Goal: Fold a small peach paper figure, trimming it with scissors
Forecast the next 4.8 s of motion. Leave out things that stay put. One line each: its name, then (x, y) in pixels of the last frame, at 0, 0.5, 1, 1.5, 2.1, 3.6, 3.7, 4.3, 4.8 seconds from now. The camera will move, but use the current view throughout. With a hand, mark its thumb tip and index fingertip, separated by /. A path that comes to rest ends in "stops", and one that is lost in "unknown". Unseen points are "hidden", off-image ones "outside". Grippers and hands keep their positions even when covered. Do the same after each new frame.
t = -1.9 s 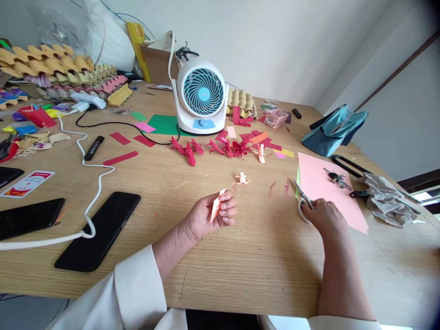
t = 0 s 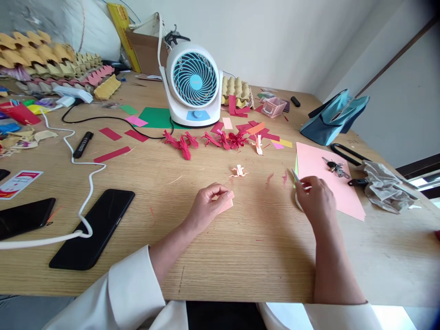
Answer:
small folded peach paper: (227, 203) (234, 208) (237, 206) stops
left hand: (231, 194)/(229, 202) (238, 198)/(238, 200) (232, 200)/(241, 196) (234, 199)/(239, 200) (236, 202)/(236, 201) (237, 201)/(239, 202) (235, 201)/(239, 201) (236, 201)/(238, 201) (235, 201)/(235, 202)
right hand: (295, 184)/(298, 183) (234, 204)/(234, 208) (238, 201)/(237, 207) (238, 201)/(236, 208) (236, 205)/(234, 211) (241, 200)/(238, 209) stops

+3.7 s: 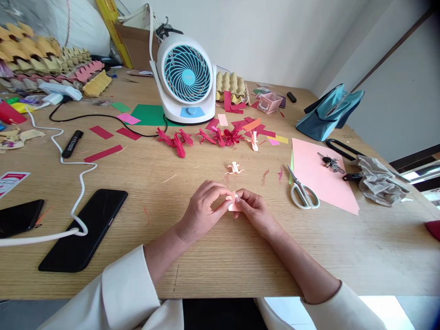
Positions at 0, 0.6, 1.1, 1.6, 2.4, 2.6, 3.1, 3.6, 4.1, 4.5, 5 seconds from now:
left hand: (230, 198)/(233, 198) (230, 199)/(233, 198) (229, 198)/(230, 199) (231, 199)/(230, 200) (228, 199)/(232, 201) (230, 199)/(233, 201) (231, 198)/(230, 198) (229, 197)/(231, 199) (228, 197)/(226, 202) stops

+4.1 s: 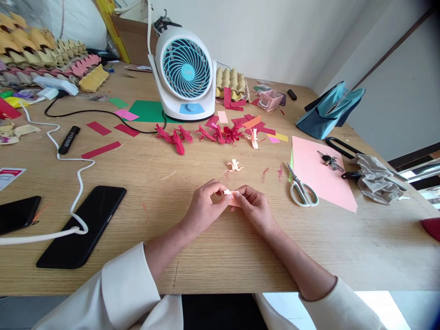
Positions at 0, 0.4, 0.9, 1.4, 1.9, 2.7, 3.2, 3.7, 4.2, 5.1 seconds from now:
right hand: (233, 193)/(234, 200) (232, 194)/(234, 201) (230, 199)/(229, 204) (228, 201)/(227, 206) (226, 202)/(227, 207) (228, 200)/(235, 206) (231, 198)/(231, 202) (231, 200)/(228, 201) (229, 201)/(228, 205) (228, 200)/(229, 206)

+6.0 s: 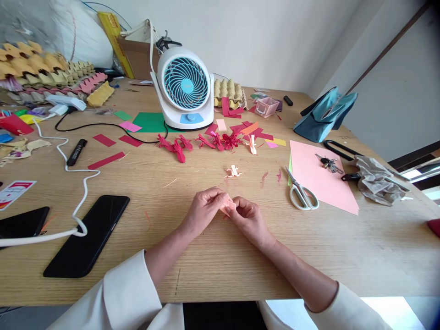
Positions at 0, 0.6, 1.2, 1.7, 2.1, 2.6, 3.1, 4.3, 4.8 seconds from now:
small folded peach paper: (228, 204) (230, 200) (225, 196) (223, 195) (227, 193) (223, 194) (226, 195) (233, 196) (230, 197)
left hand: (228, 193)/(229, 206) (229, 194)/(224, 204) (228, 196)/(219, 202) (218, 184)/(213, 200) (230, 195)/(222, 203) (225, 193)/(217, 202) (230, 195)/(222, 201) (231, 203)/(226, 200) (231, 201)/(225, 191)
right hand: (224, 208)/(230, 216) (227, 204)/(233, 211) (226, 204)/(231, 210) (226, 206)/(231, 215) (227, 204)/(234, 213) (224, 208)/(228, 213) (231, 202)/(231, 210) (237, 200)/(235, 197) (235, 201)/(238, 200)

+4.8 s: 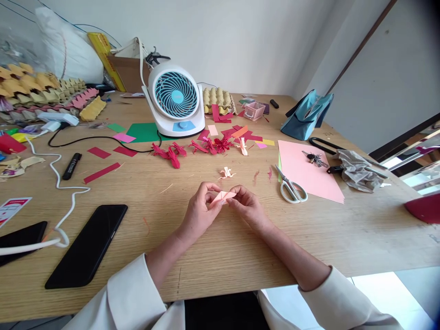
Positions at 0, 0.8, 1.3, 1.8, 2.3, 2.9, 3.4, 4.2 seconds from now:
left hand: (225, 200)/(219, 191) (227, 198)/(227, 200) (224, 197)/(221, 198) (223, 196)/(223, 199) (221, 196)/(221, 197) (222, 197)/(221, 197) (220, 192)/(217, 184) (226, 201)/(219, 208)
right hand: (228, 199)/(231, 198) (227, 200)/(230, 199) (229, 199)/(228, 201) (229, 200)/(228, 202) (230, 199)/(228, 202) (229, 200)/(228, 201) (232, 200)/(229, 202) (229, 206)/(224, 207)

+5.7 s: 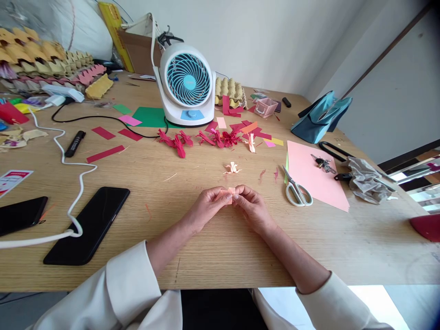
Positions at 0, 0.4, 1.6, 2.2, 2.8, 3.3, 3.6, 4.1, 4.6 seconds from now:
left hand: (236, 193)/(230, 206) (234, 191)/(230, 204) (234, 193)/(232, 201) (228, 186)/(227, 197) (234, 191)/(228, 200) (231, 190)/(228, 196) (233, 195)/(229, 197) (231, 195)/(228, 200) (229, 194)/(228, 199)

